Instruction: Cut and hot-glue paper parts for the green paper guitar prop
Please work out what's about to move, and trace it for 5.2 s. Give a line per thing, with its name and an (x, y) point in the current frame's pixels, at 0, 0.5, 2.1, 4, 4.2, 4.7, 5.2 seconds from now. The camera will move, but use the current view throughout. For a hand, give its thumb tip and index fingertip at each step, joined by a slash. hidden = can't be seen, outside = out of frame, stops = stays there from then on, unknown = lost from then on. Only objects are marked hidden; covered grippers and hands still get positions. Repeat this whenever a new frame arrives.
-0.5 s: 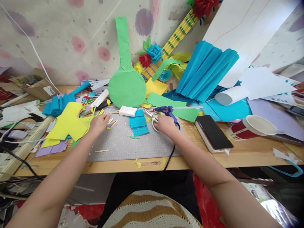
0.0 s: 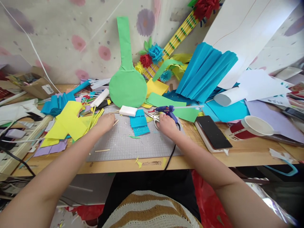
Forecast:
folded white paper: (128, 111) (128, 111) (135, 112) (139, 114) (134, 116) (134, 116) (132, 119)
left hand: (114, 120)/(114, 121) (117, 109)/(117, 108) (131, 117)/(130, 121) (130, 121)/(125, 110) (133, 123)/(125, 109) (130, 120)/(126, 110) (129, 120)/(130, 113)
right hand: (158, 122)/(161, 119) (146, 118)/(147, 115) (139, 111)/(138, 114) (143, 113)/(143, 108) (130, 116)/(131, 115) (138, 110)/(139, 111) (134, 118)/(135, 119)

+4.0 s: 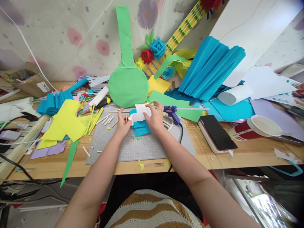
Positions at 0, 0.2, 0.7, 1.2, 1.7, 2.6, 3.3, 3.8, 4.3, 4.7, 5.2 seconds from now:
white-handled scissors: (165, 122) (165, 122) (165, 122) (165, 122) (165, 122) (165, 122) (165, 122) (165, 122) (165, 122) (165, 122) (150, 117)
folded white paper: (141, 113) (135, 116) (135, 115) (133, 119) (136, 119) (135, 119) (135, 118) (135, 117) (135, 117) (135, 117) (134, 115)
left hand: (131, 121)/(126, 109) (134, 123)/(126, 108) (131, 120)/(126, 109) (130, 120)/(131, 112) (135, 121)/(132, 115) (135, 121)/(128, 116) (134, 120)/(127, 117) (134, 119)/(128, 115) (132, 119)/(123, 116) (131, 119)/(123, 116) (127, 116)/(120, 116)
right hand: (144, 112)/(145, 107) (131, 116)/(132, 115) (140, 110)/(141, 110) (135, 118)/(136, 119) (136, 117)/(136, 118) (136, 120)/(137, 118) (139, 119)/(140, 118) (139, 118)/(140, 117) (139, 118)/(140, 115) (140, 116)/(142, 116) (152, 119)/(150, 118)

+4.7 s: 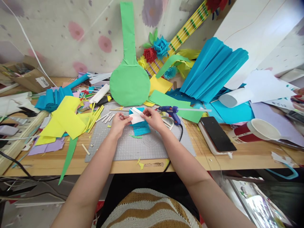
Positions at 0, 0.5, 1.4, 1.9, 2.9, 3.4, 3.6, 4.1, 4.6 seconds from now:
white-handled scissors: (164, 121) (152, 117) (157, 122) (152, 126) (149, 121) (140, 120) (136, 120) (135, 119) (141, 117)
folded white paper: (136, 116) (135, 114) (134, 113) (130, 112) (128, 112) (127, 112) (127, 113) (127, 113) (130, 114)
left hand: (132, 118)/(123, 115) (128, 115)/(121, 115) (129, 115)/(122, 115) (126, 112)/(121, 114) stops
right hand: (141, 115)/(143, 115) (153, 118)/(151, 117) (161, 126)/(164, 123) (150, 133)/(157, 129) (146, 125)/(152, 129) unknown

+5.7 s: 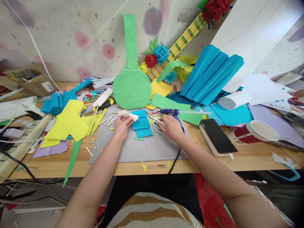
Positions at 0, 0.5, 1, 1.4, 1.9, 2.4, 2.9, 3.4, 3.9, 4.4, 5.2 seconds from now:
blue hot glue gun: (172, 113) (172, 114) (177, 105) (157, 115) (155, 118) (156, 118) (157, 117) (158, 115) (179, 107) (171, 112) (171, 112)
folded white paper: (133, 117) (133, 116) (135, 118) (135, 119) (136, 116) (138, 115) (141, 117) (141, 117) (140, 115) (133, 115) (136, 116)
left hand: (132, 116)/(125, 116) (131, 116)/(125, 115) (132, 117)/(128, 115) (134, 118)/(130, 115) (135, 118)/(133, 115) (138, 120)/(135, 116) (139, 122)/(137, 117) (140, 122)/(138, 117) (135, 118)/(133, 114) (130, 115)/(128, 113) (135, 117)/(134, 113)
right hand: (159, 122)/(162, 122) (170, 119)/(176, 116) (172, 111)/(171, 112) (154, 120)/(155, 121) (154, 123)/(153, 122) (153, 123)/(153, 122) (154, 122)/(154, 120) (155, 120)/(155, 119) (172, 110)/(172, 113) (169, 120)/(177, 117) (137, 123)/(136, 113)

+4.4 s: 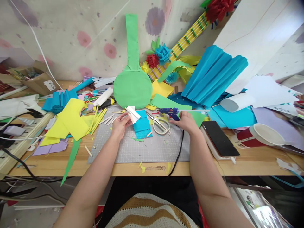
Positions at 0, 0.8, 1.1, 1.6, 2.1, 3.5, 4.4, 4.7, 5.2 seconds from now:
folded white paper: (133, 115) (136, 116) (138, 116) (139, 117) (137, 115) (138, 115) (135, 115) (133, 116) (138, 109)
left hand: (130, 115)/(128, 113) (135, 118)/(134, 113) (136, 120)/(135, 114) (136, 120)/(133, 114) (136, 119)/(133, 114) (136, 120)/(134, 115) (132, 118)/(132, 115) (128, 116)/(125, 114) (128, 116)/(121, 115)
right hand: (170, 121)/(178, 118) (137, 124)/(136, 114) (139, 122)/(137, 112) (143, 121)/(138, 114) (139, 124)/(134, 117) (138, 125)/(134, 118) (135, 125)/(128, 114) (140, 112)/(141, 102) (148, 107)/(148, 100)

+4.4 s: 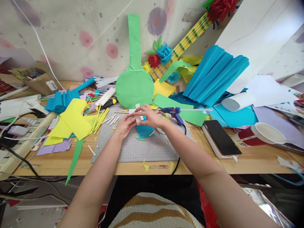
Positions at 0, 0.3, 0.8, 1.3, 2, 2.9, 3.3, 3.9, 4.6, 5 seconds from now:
folded white paper: (138, 115) (135, 116) (141, 108) (143, 111) (144, 110) (144, 110) (144, 109) (136, 112) (139, 116) (139, 117)
left hand: (135, 118)/(134, 115) (130, 115)/(127, 114) (131, 115)/(124, 115) (134, 117)/(126, 116) (135, 116)/(126, 114) (135, 116)/(124, 114) (136, 116)/(125, 114) (132, 114)/(124, 116) (137, 116)/(128, 116) (138, 116)/(129, 115)
right hand: (137, 124)/(131, 113) (142, 112)/(143, 102) (150, 107)/(150, 100) (152, 109)/(156, 105) (153, 110)/(157, 105) (154, 109)/(158, 105) (153, 108)/(158, 105) (143, 115)/(147, 112) (141, 119)/(145, 113) (140, 119)/(145, 113)

